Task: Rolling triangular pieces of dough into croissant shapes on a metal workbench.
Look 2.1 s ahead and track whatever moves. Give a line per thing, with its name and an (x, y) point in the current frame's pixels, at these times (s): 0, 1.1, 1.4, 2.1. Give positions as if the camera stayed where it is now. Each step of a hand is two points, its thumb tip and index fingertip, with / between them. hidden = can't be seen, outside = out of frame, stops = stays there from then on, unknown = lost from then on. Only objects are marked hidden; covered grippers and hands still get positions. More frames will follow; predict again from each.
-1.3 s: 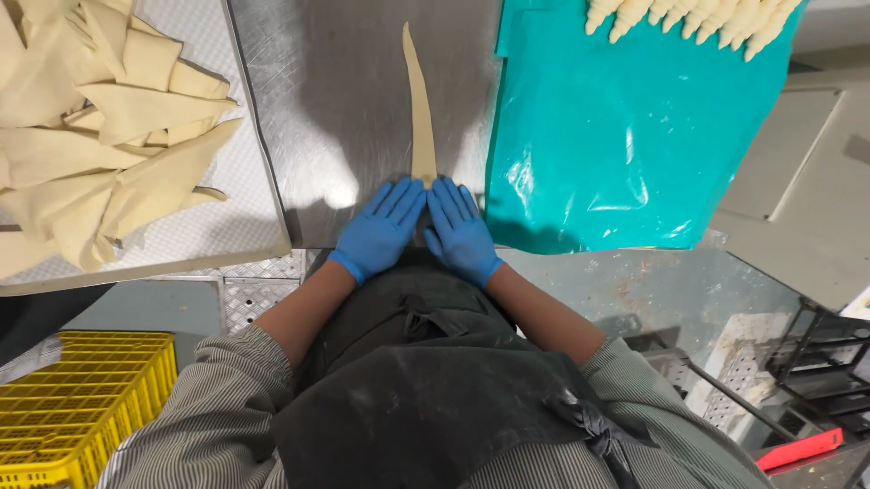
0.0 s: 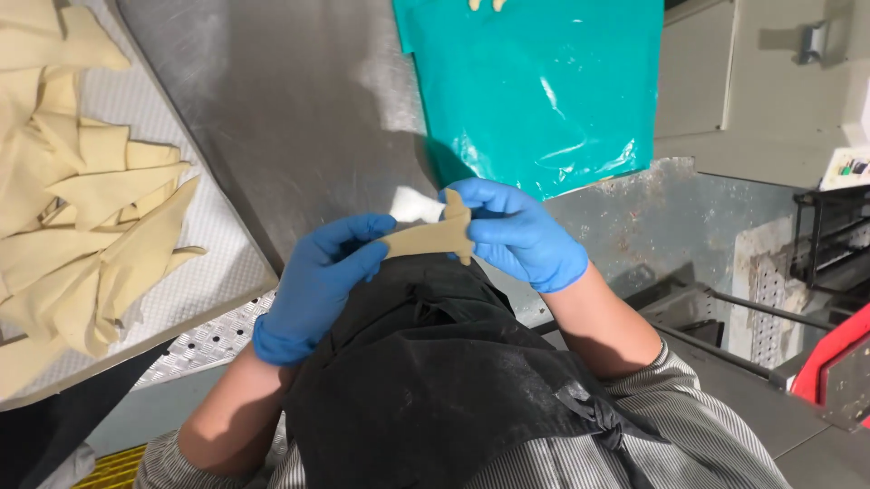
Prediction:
triangular croissant dough piece: (443, 235) (620, 212) stops
left hand: (385, 248)/(393, 226) (566, 227)/(564, 205) stops
right hand: (471, 235)/(448, 199) (647, 213)/(608, 181) (636, 209)/(598, 182) (634, 210)/(599, 183)

